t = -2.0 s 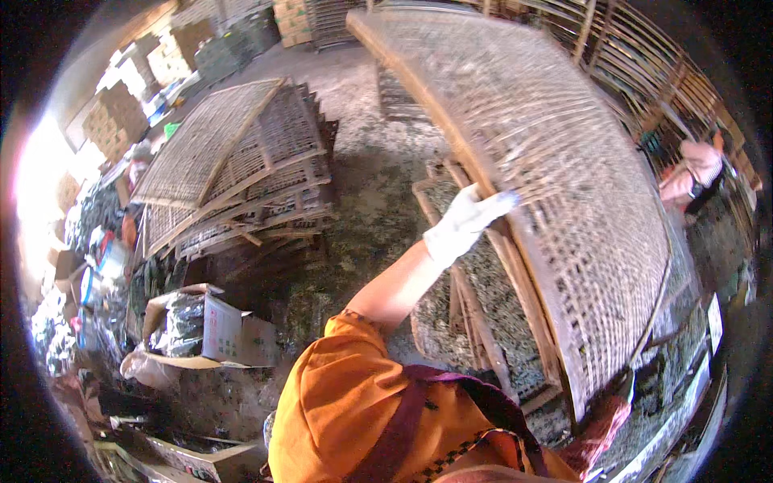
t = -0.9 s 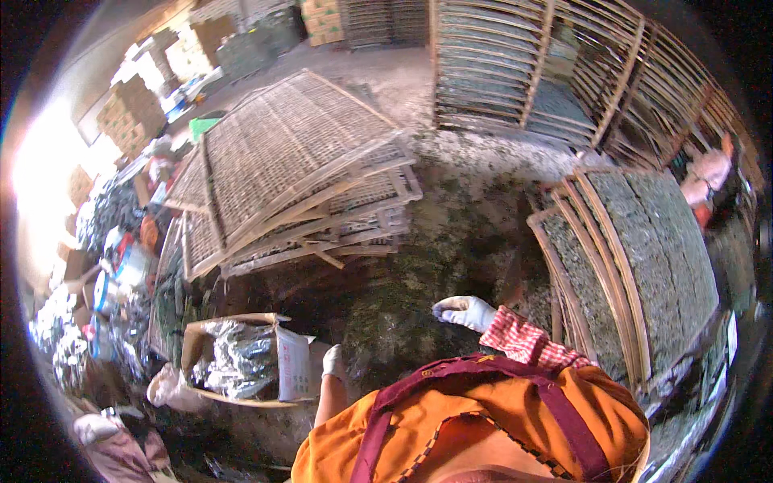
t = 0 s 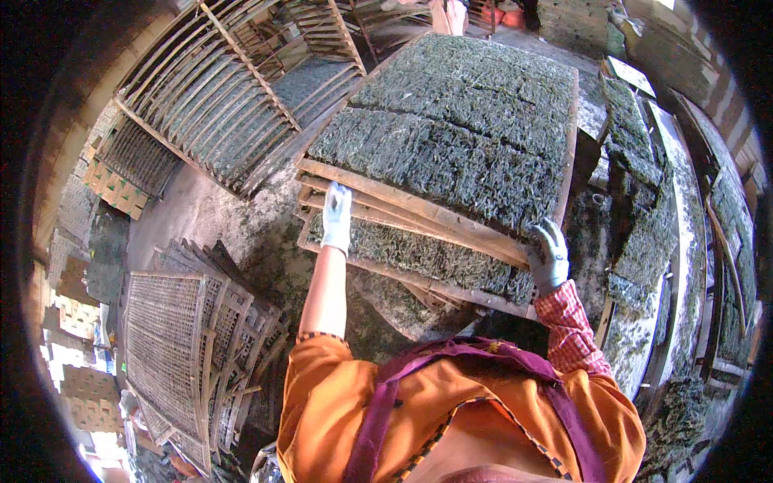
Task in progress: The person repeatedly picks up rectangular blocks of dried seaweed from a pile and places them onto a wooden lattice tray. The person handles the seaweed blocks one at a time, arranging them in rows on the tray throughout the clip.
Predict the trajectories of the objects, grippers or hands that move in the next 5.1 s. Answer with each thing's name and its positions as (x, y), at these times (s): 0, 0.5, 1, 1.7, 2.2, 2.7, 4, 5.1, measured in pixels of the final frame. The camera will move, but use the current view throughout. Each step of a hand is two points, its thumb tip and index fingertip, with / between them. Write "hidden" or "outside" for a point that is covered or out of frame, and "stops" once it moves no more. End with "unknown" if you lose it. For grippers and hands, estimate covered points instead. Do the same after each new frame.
wide dried seaweed slab: (344, 139) (344, 139) (346, 135) (401, 107) (585, 219) (612, 298) (638, 259) (638, 259)
dried seaweed block: (386, 157) (386, 157) (386, 157) (386, 157) (386, 157) (386, 157) (386, 157) (399, 148)
left hand: (345, 191)/(339, 184) (335, 137)/(311, 147) (331, 134)/(312, 145) (373, 118)/(351, 106) (553, 209)/(547, 174) (586, 291)/(597, 265) (339, 162)/(336, 162) (374, 145)/(339, 154)
right hand: (531, 248)/(538, 228) (535, 242)/(545, 224) (539, 243)/(546, 225) (535, 245)/(543, 225) (634, 278)/(619, 253) (626, 340)/(637, 334) (604, 285)/(605, 272) (607, 317)/(609, 305)

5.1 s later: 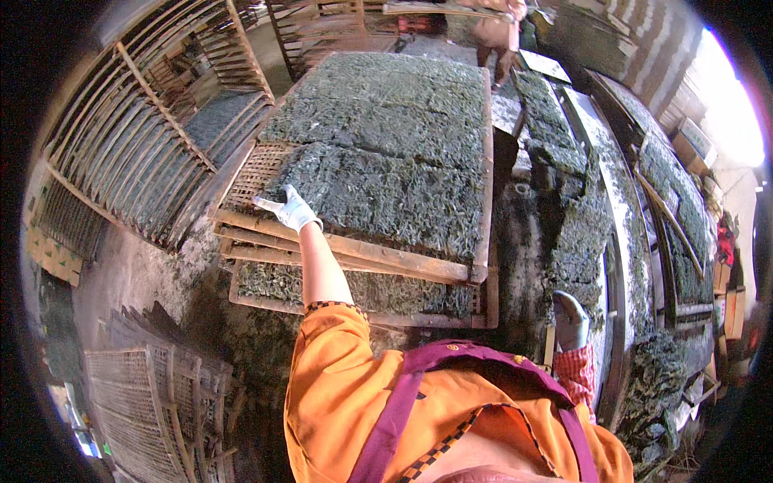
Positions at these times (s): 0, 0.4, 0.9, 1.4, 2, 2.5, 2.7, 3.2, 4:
dried seaweed block: (316, 181) (280, 163) (490, 240) (574, 312) (587, 299) (582, 297) (589, 291) (582, 299) (536, 286)
dried seaweed block: hidden hidden (494, 199) (595, 288) (623, 234) hidden hidden hidden hidden
dried seaweed block: hidden hidden hidden hidden (583, 282) (572, 280) (585, 274) (622, 241) hidden
left hand: (291, 184)/(257, 199) (267, 177)/(240, 178) (451, 233)/(434, 197) (570, 298)/(578, 262) (558, 279)/(555, 244) (545, 263)/(541, 233) (562, 264)/(557, 233) (557, 263)/(533, 224) (514, 232)/(513, 216)
right hand: (560, 307)/(559, 296) (564, 314)/(565, 300) (572, 281)/(570, 266) (614, 305)/(611, 294) (636, 256)/(631, 253) (601, 303)/(599, 298) (610, 297)/(615, 282) (633, 277)/(630, 270) (585, 289)/(571, 273)

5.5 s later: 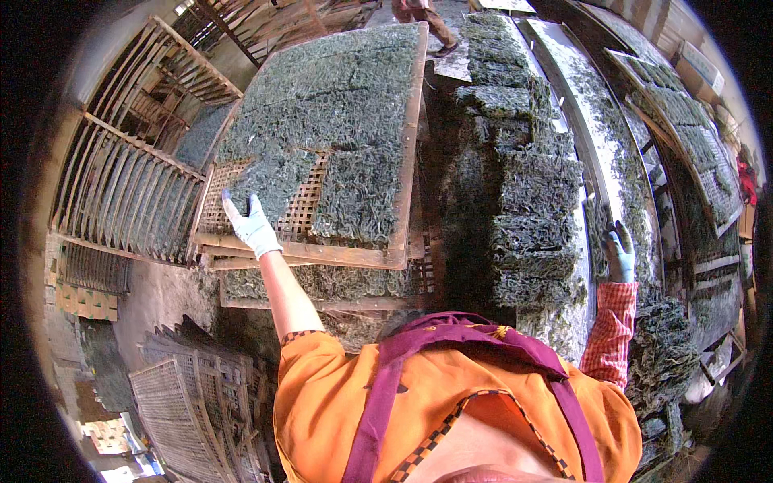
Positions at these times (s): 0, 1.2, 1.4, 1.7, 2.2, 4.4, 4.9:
dried seaweed block: (284, 179) (576, 284) (608, 277) (610, 293) hidden hidden hidden
dried seaweed block: (257, 185) (511, 280) (538, 291) (527, 281) (530, 258) hidden hidden
dried seaweed block: hidden hidden hidden hidden hidden (537, 219) (598, 218)
left hand: (253, 195)/(226, 190) (543, 285)/(549, 237) (487, 303)/(525, 284) (501, 286)/(523, 259) (494, 266)/(522, 242) (502, 213)/(522, 202) (492, 207)/(529, 183)
right hand: (611, 233)/(615, 222) (598, 317)/(598, 306) (619, 296)/(615, 293) (546, 292)/(547, 270) (552, 267)/(563, 239) (573, 245)/(589, 223) (586, 239)/(604, 220)

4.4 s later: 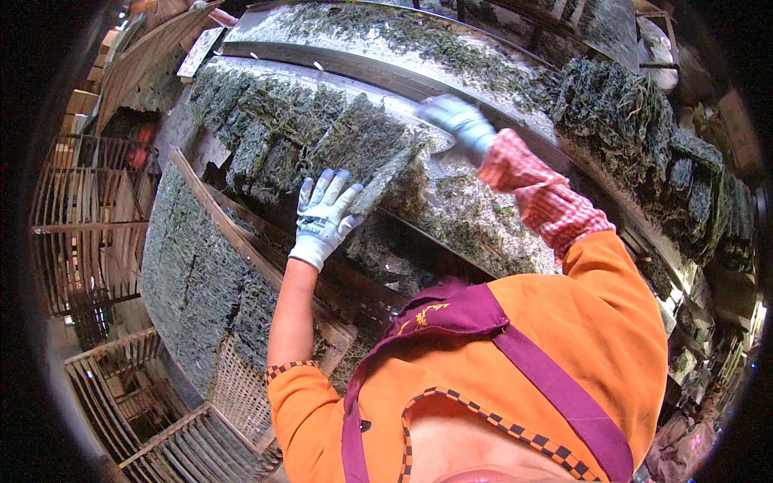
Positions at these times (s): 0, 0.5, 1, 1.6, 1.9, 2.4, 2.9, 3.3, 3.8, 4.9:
dried seaweed block: (384, 179) (429, 101) hidden hidden hidden hidden hidden hidden hidden hidden
dried seaweed block: (356, 139) (362, 145) (353, 139) (397, 97) (455, 118) hidden hidden hidden hidden hidden
dried seaweed block: hidden hidden hidden hidden hidden (309, 124) (368, 81) hidden hidden hidden
dried seaweed block: hidden hidden hidden hidden hidden (253, 129) (253, 129) (248, 137) (374, 97) hidden
dried seaweed block: hidden hidden hidden hidden hidden hidden hidden hidden (311, 194) (356, 202)
left hand: (356, 214)/(357, 186) (348, 217)/(342, 168) (331, 201)/(335, 166) (332, 206)/(300, 161) (310, 197)/(300, 164) (287, 187)/(290, 159) (273, 166)/(248, 149) (255, 163)/(247, 152) (300, 300)/(264, 283) (324, 349)/(277, 367)
right hand: (438, 148)/(425, 118) (443, 128)/(434, 96) (445, 114)/(434, 97) (437, 116)/(425, 91) (335, 147)/(321, 107) (384, 109)/(366, 79) (381, 81)/(377, 70) (292, 111)/(273, 111) (388, 97)/(376, 77) (400, 162)/(388, 154)

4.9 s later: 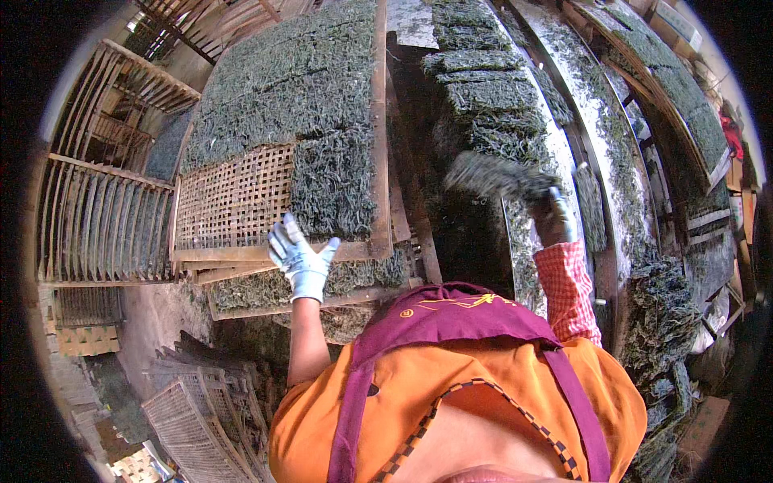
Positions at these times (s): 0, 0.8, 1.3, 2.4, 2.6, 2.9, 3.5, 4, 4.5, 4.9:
dried seaweed block: (498, 178) (514, 172) (530, 181) hidden hidden hidden hidden hidden hidden hidden
dried seaweed block: (314, 187) (314, 187) (314, 187) (316, 183) (316, 181) (316, 182) (260, 188) (406, 91) (493, 69) (486, 76)
dried seaweed block: (353, 184) (353, 184) (353, 184) (353, 184) (353, 184) (354, 183) (364, 192) (548, 159) (581, 119) hidden
left hand: (345, 240)/(294, 211) (316, 226)/(284, 223) (338, 195)/(283, 202) (324, 210)/(293, 202) (328, 215)/(298, 206) (328, 217)/(299, 208) (279, 230)/(244, 220) (376, 141)/(361, 104) (457, 56)/(455, 45) (309, 150)/(321, 147)
right hand: (549, 190)/(544, 177) (551, 197)/(551, 185) (570, 206)/(570, 194) (391, 212)/(386, 197) (388, 210)/(385, 199) (373, 211)/(371, 211) (402, 231)/(389, 217) (540, 209)/(542, 196) (580, 166)/(580, 153) (574, 114)/(576, 104)

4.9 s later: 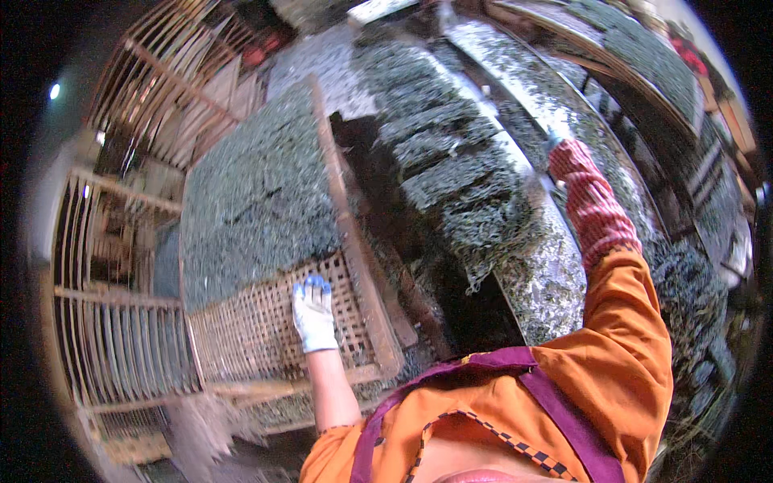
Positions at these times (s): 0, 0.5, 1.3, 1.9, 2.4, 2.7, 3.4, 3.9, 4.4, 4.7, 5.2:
dried seaweed block: (316, 229) (317, 209) (434, 150) (537, 134) (552, 151) (560, 184) hidden hidden hidden hidden hidden
dried seaweed block: hidden (297, 220) (293, 240) (326, 278) (306, 270) (306, 280) (468, 299) (567, 197) hidden hidden hidden
dried seaweed block: hidden (278, 232) (276, 251) (311, 285) (315, 288) (318, 290) (326, 295) (321, 265) (396, 292) (383, 265) (413, 237)
left hand: (295, 281)/(305, 272) (283, 249)/(293, 244) (289, 286)/(287, 279) (298, 315)/(302, 307) (284, 305)/(296, 304) (284, 318)/(293, 318) (392, 279)/(401, 266) (317, 295)/(297, 274) (360, 301)/(363, 276) (288, 269)/(242, 272) (243, 253)/(229, 280)
right hand: (543, 139)/(542, 125) (359, 241)/(355, 233) (461, 211)/(457, 182) (554, 158)/(551, 147) (542, 193)/(538, 176) (551, 180)/(550, 170) (528, 292)/(514, 267) (567, 195)/(571, 180) (423, 253)/(404, 265) (439, 252)/(422, 240) (470, 238)/(456, 224)

